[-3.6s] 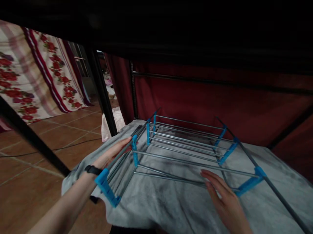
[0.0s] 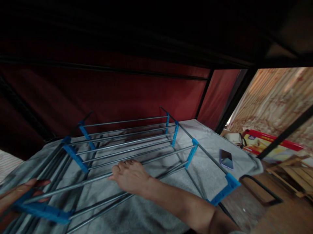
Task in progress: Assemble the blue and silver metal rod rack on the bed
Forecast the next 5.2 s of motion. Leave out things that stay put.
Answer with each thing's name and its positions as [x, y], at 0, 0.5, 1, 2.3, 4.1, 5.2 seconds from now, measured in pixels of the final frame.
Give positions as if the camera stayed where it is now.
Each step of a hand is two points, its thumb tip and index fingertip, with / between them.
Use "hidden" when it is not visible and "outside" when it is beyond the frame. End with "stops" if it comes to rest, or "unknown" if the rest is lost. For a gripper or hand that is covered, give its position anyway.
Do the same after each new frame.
blue and silver rod rack frame: hidden hidden hidden [132, 160] hidden [134, 154]
silver metal rod: [134, 190] [134, 190] [144, 190] [138, 183] [135, 184] [139, 180]
right hand: [108, 179]/[117, 174] [109, 178]/[116, 174] [124, 210]/[117, 206] [103, 199]/[82, 200] [54, 214]/[50, 213] [111, 193]/[113, 187]

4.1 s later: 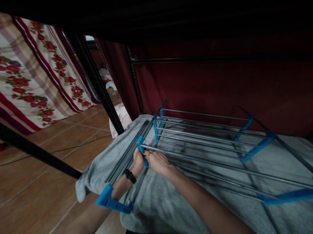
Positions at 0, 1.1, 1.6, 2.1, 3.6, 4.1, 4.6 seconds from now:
right hand: [147, 156]/[144, 154] [175, 166]/[176, 162] [180, 166]/[184, 166] [183, 169]/[183, 166] [141, 156]/[144, 154] [143, 159]/[144, 158] [148, 163]/[146, 163]

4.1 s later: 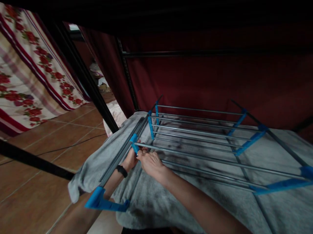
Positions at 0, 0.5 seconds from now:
right hand: [138, 157]/[139, 156] [143, 161]/[141, 161]

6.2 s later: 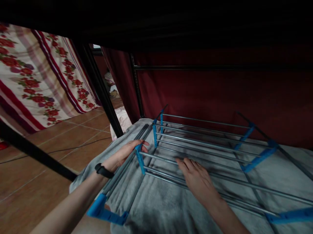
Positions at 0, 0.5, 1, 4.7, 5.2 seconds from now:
blue and silver rod rack frame: [197, 155] [197, 155] [196, 155] [188, 148] [188, 148]
silver metal rod: [205, 172] [205, 172] [206, 172] [191, 172] [191, 172]
left hand: [144, 141]/[148, 146] [144, 142]/[149, 145] [143, 141]/[148, 145] [212, 168]/[214, 165] [216, 164]/[219, 164]

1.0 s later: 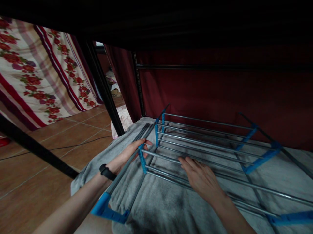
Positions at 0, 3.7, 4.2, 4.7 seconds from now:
blue and silver rod rack frame: [198, 155] [190, 148] [190, 148] hidden
silver metal rod: [208, 172] [222, 166] stops
left hand: [146, 140]/[151, 144] [213, 168]/[216, 165] [217, 164]/[221, 164] [218, 163]/[219, 164]

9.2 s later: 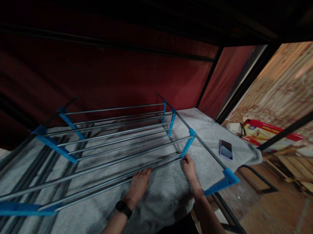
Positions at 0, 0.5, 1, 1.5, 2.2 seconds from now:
left hand: [142, 178]/[152, 169] [143, 177]/[153, 169] [144, 176]/[154, 169] [146, 180]/[154, 172] [155, 167]/[162, 161]
right hand: [183, 161]/[181, 155] [180, 160]/[180, 156] [181, 160]/[180, 156] [181, 161]/[181, 159] [178, 156]/[179, 156]

